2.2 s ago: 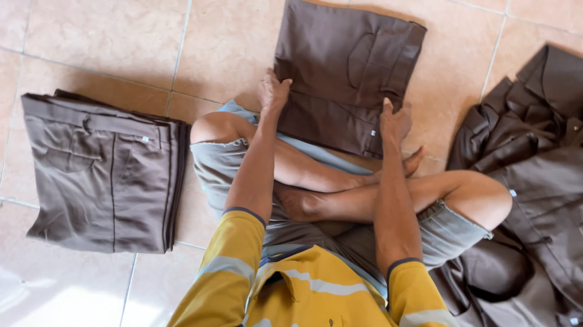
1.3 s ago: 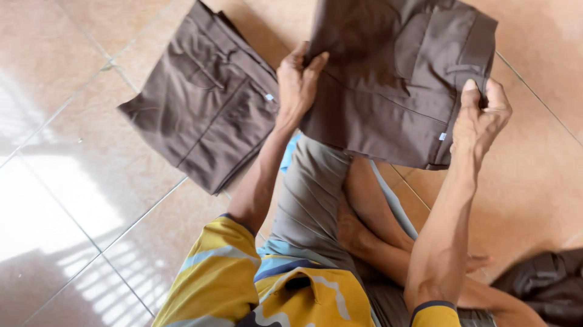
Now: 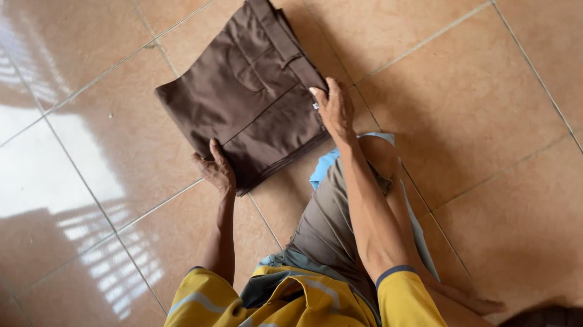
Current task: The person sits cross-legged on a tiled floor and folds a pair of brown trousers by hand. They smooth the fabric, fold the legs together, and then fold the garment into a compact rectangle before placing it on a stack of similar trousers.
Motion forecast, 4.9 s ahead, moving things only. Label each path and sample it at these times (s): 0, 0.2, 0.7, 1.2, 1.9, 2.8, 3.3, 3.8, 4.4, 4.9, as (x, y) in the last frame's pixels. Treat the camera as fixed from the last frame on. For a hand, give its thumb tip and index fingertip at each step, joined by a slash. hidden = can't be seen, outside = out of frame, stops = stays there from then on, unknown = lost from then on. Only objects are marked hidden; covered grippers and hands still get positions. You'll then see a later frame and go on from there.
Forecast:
folded brown trousers: (246, 98) (253, 94) (260, 111) stops
brown trousers: hidden hidden outside outside outside outside (503, 238) (458, 206) (501, 204) (475, 197)
left hand: (212, 141)/(207, 153) (220, 143)/(200, 151) (361, 159)/(346, 144) outside outside outside (468, 212)/(473, 200) (442, 198)/(443, 185) outside (451, 191)/(432, 163)
right hand: (312, 88)/(328, 76) (319, 94)/(332, 86) (485, 190)/(524, 193) outside outside outside (510, 297)/(555, 288) (473, 257)/(509, 243) (499, 280)/(493, 265) (494, 286)/(491, 292)

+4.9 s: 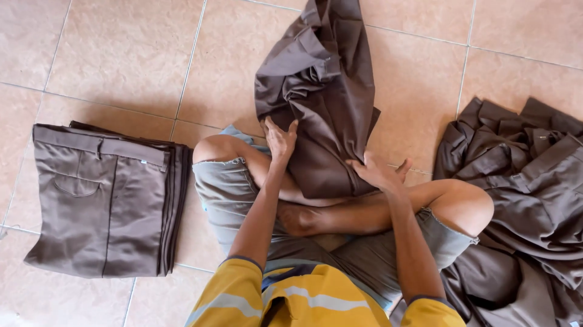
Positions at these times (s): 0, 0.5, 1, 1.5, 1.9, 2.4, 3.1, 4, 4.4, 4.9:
brown trousers: (321, 109) (357, 113) (343, 111) (348, 114) (348, 113) (346, 111) (305, 102) (321, 100) (319, 103) (319, 107)
left hand: (296, 122)/(268, 116) (335, 145)/(325, 138) (265, 102)/(261, 103) (257, 109)/(254, 114) (257, 109)/(261, 114) (239, 107)/(246, 111) (206, 91)/(200, 95) (202, 94)/(205, 99) (210, 92)/(210, 96) (206, 92)/(210, 96)
right hand: (348, 158)/(364, 161) (391, 130)/(418, 112) (354, 154)/(364, 145) (367, 123)/(378, 123) (320, 88)/(322, 83) (288, 142)/(295, 128) (354, 169)/(365, 130) (378, 153)/(381, 133) (383, 151)/(384, 138) (346, 166)/(348, 162)

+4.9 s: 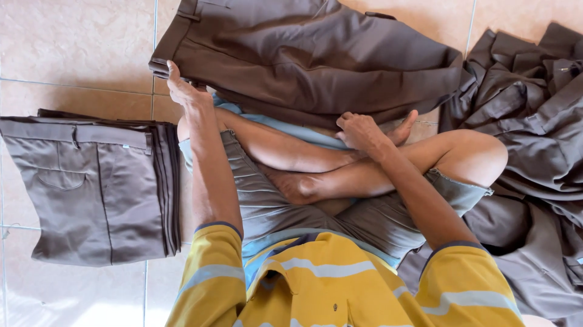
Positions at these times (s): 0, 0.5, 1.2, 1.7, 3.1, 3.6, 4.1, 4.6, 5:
brown trousers: (305, 62) (305, 61) (305, 46) (305, 49) (308, 41) (310, 42) (313, 32) (270, 30) (269, 32)
left hand: (170, 59)/(178, 63) (168, 59)/(174, 63) (171, 44)/(169, 43) (170, 45)/(167, 44) (166, 54)/(170, 52) (193, 46)/(161, 53) (325, 44)/(332, 37) (190, 2)/outside (150, 10)/outside
right hand: (341, 126)/(342, 121) (367, 88)/(362, 87) (360, 90)/(363, 81) (347, 98)/(342, 96) (381, 84)/(371, 77) (379, 77)/(375, 71) (377, 72)/(381, 60) (387, 67)/(386, 61) (404, 59)/(404, 56)

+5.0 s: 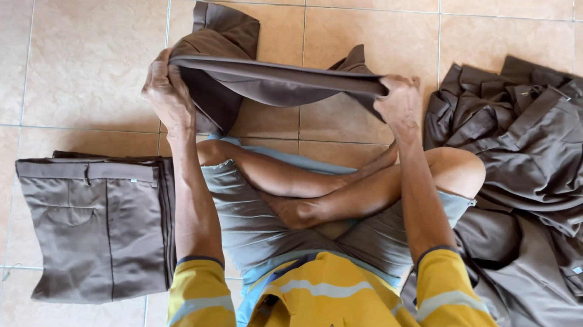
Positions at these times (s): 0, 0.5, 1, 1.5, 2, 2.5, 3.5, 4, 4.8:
brown trousers: (264, 77) (283, 62) (299, 83) (279, 77) (263, 75) (263, 79) (263, 86) (256, 84) (275, 84)
left hand: (166, 64)/(169, 50) (169, 38)/(174, 33) (204, 128)/(201, 119) (255, 124)/(250, 101) (253, 126)/(255, 120) (257, 132)/(258, 126) (279, 127)/(263, 99) (282, 130)/(267, 100) (288, 132)/(282, 110)
right hand: (382, 94)/(382, 91) (433, 63)/(439, 41) (377, 131)/(375, 115) (348, 131)/(349, 114) (374, 110)/(378, 112) (377, 116)/(383, 115) (385, 108)/(396, 110) (372, 96)/(378, 101) (368, 108)/(383, 100)

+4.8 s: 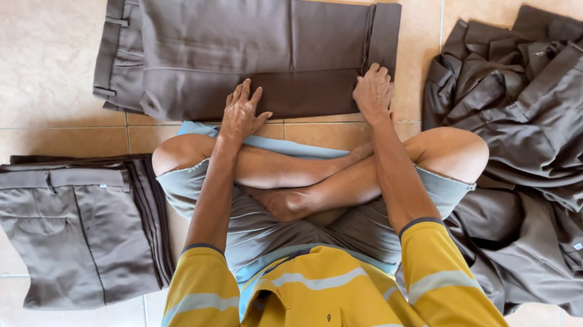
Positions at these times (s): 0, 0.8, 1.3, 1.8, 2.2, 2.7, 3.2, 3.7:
brown trousers: (251, 59) (219, 62) (250, 59) (245, 60) (237, 61) (263, 54) (270, 53) (260, 54)
left hand: (271, 115)/(261, 89) (265, 116)/(263, 92) (271, 113)/(267, 97) (268, 116)/(265, 95) (268, 116)/(263, 99) (266, 108)/(258, 94) (307, 83)/(298, 81) (266, 84)/(259, 84)
right hand: (360, 80)/(376, 69) (335, 76)/(342, 76) (361, 72)/(390, 67) (332, 71)/(332, 63) (375, 67)/(380, 67) (373, 69)/(390, 66) (345, 81)/(354, 73) (390, 73)/(402, 73)

